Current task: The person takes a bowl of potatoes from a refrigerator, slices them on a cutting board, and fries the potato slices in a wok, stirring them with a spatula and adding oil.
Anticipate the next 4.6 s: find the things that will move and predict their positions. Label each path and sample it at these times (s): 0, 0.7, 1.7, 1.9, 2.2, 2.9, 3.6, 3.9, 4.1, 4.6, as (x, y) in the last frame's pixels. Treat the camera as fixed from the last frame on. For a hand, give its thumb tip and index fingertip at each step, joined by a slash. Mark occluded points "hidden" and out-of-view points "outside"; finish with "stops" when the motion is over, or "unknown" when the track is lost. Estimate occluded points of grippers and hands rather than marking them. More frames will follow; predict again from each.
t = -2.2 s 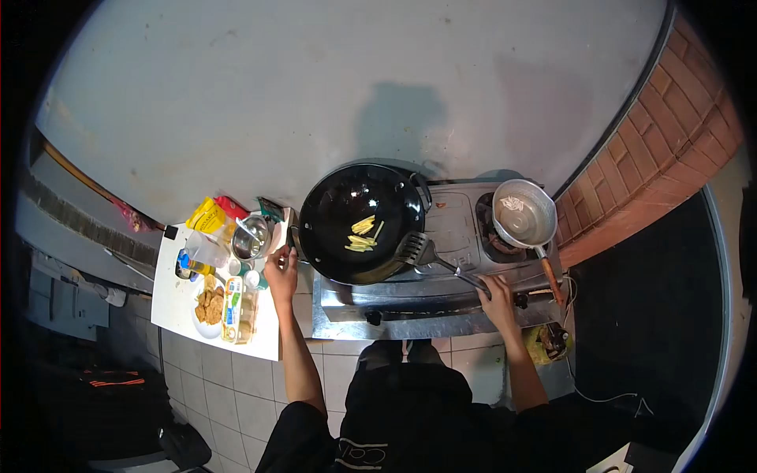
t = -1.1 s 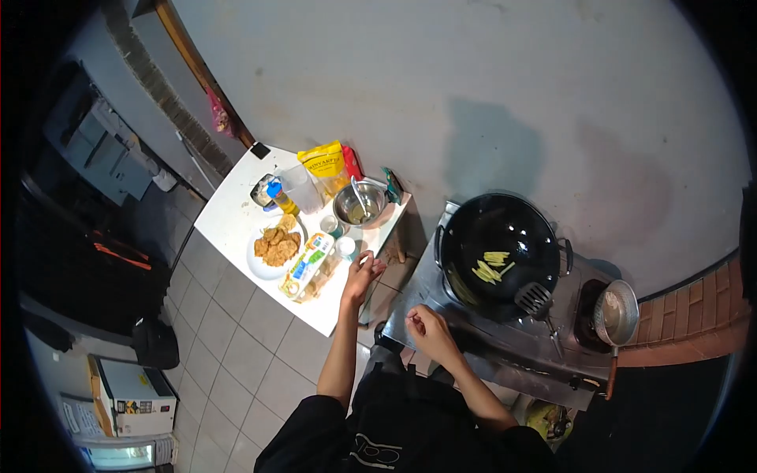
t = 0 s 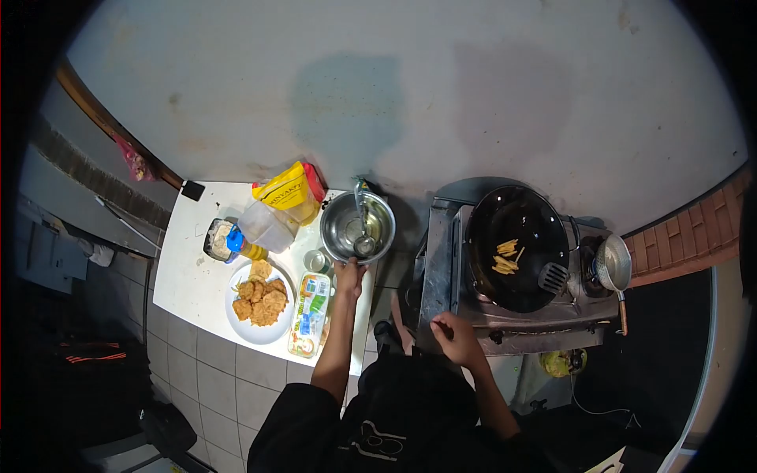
steel mixing bowl: (357, 227) (424, 269) (552, 258) (550, 254) (548, 249) (552, 248) (554, 245) stops
metal spoon: (361, 220) (445, 268) (581, 272) (575, 271) (573, 265) (580, 266) (570, 270) (582, 262) (583, 264) (574, 268)
left hand: (354, 254)/(344, 244) (385, 289)/(379, 262) (517, 265)/(516, 250) (515, 261)/(512, 247) (512, 255)/(508, 247) (515, 256)/(513, 249) (514, 255)/(516, 242) (511, 254)/(513, 236) (512, 253)/(514, 235) (513, 253)/(519, 233)
right hand: (433, 324)/(437, 320) (464, 252)/(478, 257) (588, 284)/(588, 271) (584, 284)/(585, 271) (578, 288)/(581, 273) (580, 292)/(583, 276) (570, 296)/(574, 279) (579, 292)/(585, 275) (579, 293)/(585, 277) (571, 297)/(576, 280)

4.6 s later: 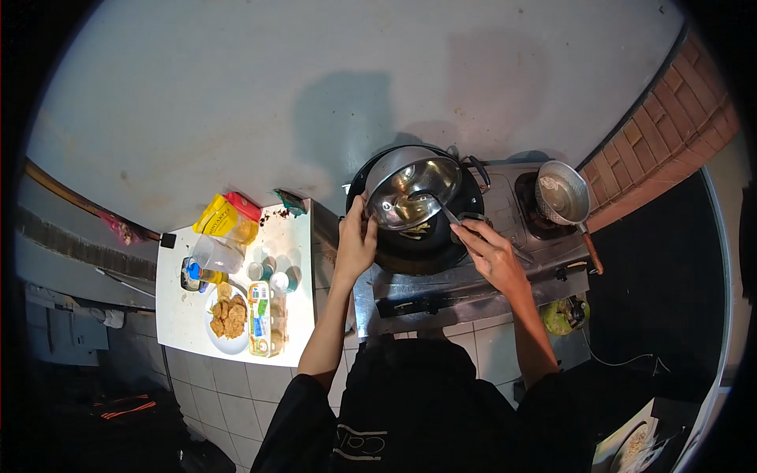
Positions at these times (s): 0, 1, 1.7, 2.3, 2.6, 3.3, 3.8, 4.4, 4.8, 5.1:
steel mixing bowl: (413, 188) (415, 185) (413, 184) (414, 189) (391, 184) (282, 222) (277, 227) stops
metal spoon: (441, 208) (434, 214) (427, 212) (446, 218) (446, 186) (293, 245) (284, 228) (274, 221) stops
slotted metal spatula: (475, 228) (475, 228) (475, 228) (475, 228) (475, 228) (475, 228) (475, 228) (475, 228) (475, 228) (493, 231)
left hand: (372, 214)/(371, 192) (374, 212)/(372, 186) (371, 214)/(365, 183) (374, 212)/(372, 194) (361, 205)/(361, 192) (262, 247)/(261, 242) (280, 241)/(282, 240) (280, 241)/(284, 238) (297, 245)/(304, 240) (342, 234)/(338, 233)
right hand: (464, 244)/(456, 222) (467, 253)/(446, 230) (457, 247)/(437, 225) (460, 241)/(446, 220) (481, 219)/(475, 200) (310, 251)/(309, 233) (317, 279)/(314, 258) (485, 271)/(482, 254) (521, 266)/(524, 245) (518, 260)/(524, 253)

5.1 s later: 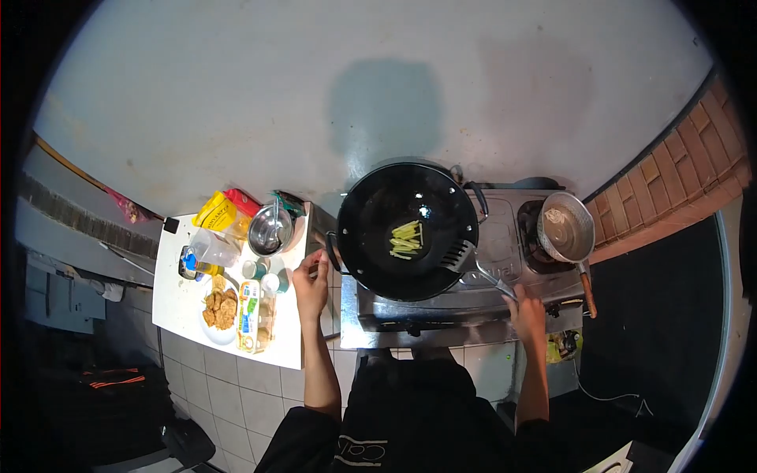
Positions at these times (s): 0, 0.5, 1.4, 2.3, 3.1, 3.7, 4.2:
slotted metal spatula: (479, 270) (447, 234) (421, 239) (434, 237) (443, 261) (426, 268) (429, 261)
right hand: (508, 295)/(515, 289) (465, 252)/(466, 237) (441, 260)/(446, 244) (451, 264)/(455, 247) (463, 289)/(468, 270) (445, 291)/(451, 274) (445, 286)/(452, 270)

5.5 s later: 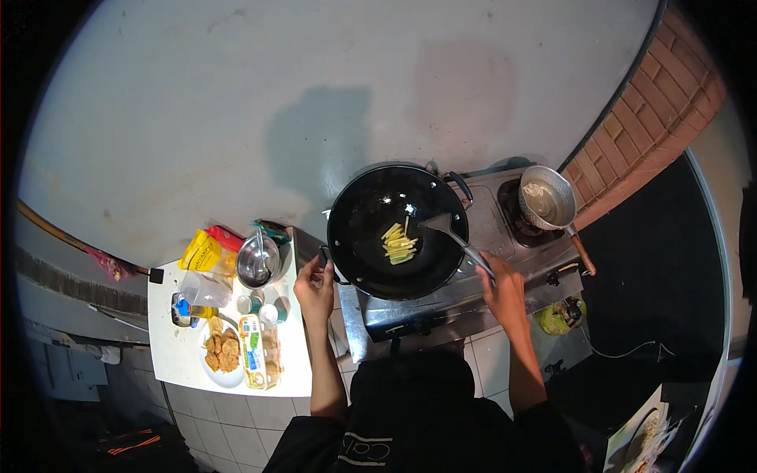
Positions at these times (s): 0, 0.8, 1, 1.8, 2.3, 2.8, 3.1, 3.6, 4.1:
slotted metal spatula: (460, 241) (427, 225) (429, 226) (456, 230) (475, 266) (470, 268) (470, 266) (458, 220) (470, 214)
left hand: (331, 261)/(319, 255) (332, 262)/(319, 253) (332, 263)/(319, 254) (332, 262)/(318, 254) (331, 263)/(319, 263) (331, 263)/(318, 262) (328, 263)/(316, 263) (326, 272)/(317, 271) (332, 285)/(323, 282)
right hand: (481, 264)/(484, 251) (450, 239)/(455, 237) (451, 242)/(457, 242) (486, 256)/(489, 248) (506, 285)/(507, 269) (502, 283)/(506, 266) (504, 278)/(507, 264) (495, 230)/(496, 221) (481, 191)/(483, 192)

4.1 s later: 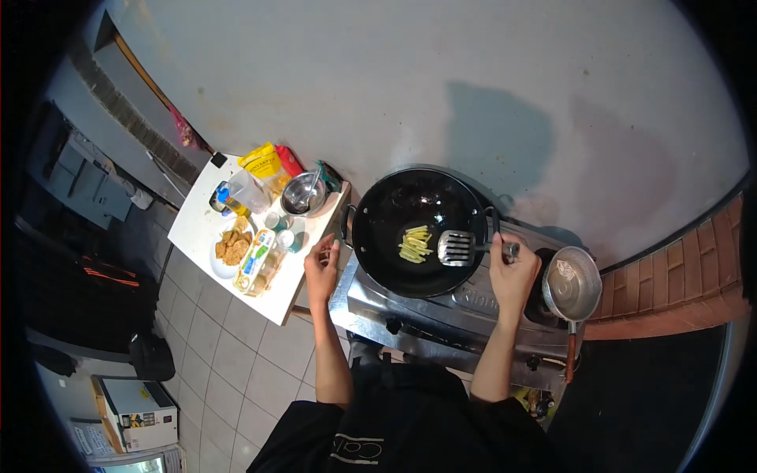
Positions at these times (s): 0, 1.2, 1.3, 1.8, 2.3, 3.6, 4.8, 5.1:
slotted metal spatula: (477, 248) (440, 249) (436, 249) (439, 253) (442, 251) (441, 253) (438, 257) (427, 253)
left hand: (337, 240)/(334, 235) (345, 214)/(344, 215) (345, 214)/(344, 215) (343, 215)/(339, 217) (347, 233)/(341, 224) stops
right hand: (498, 234)/(501, 236) (464, 232)/(465, 242) (462, 237)/(461, 245) (460, 249)/(460, 254) (462, 244)/(459, 248) (460, 256)/(458, 256) (463, 261)/(460, 258) (444, 256)/(441, 257)

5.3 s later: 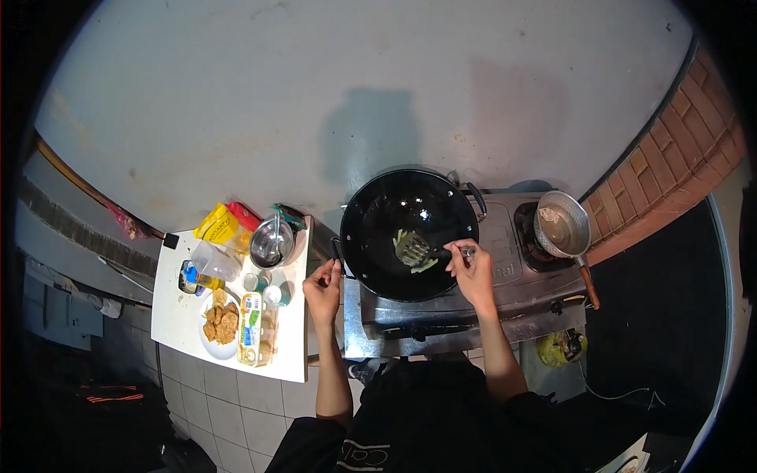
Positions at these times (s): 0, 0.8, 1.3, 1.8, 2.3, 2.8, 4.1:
slotted metal spatula: (435, 252) (453, 257) (455, 238) (448, 237) (431, 256) (440, 254) (431, 258)
pile of potato strips: (413, 251) (410, 250) (413, 249) (407, 246) (406, 244) (398, 246) (409, 247)
right hand: (452, 245)/(449, 247) (474, 254)/(472, 251) (473, 256)/(470, 248) (459, 253)/(457, 246) (451, 254)/(448, 254) (456, 247)/(453, 249) (444, 262)/(442, 259)

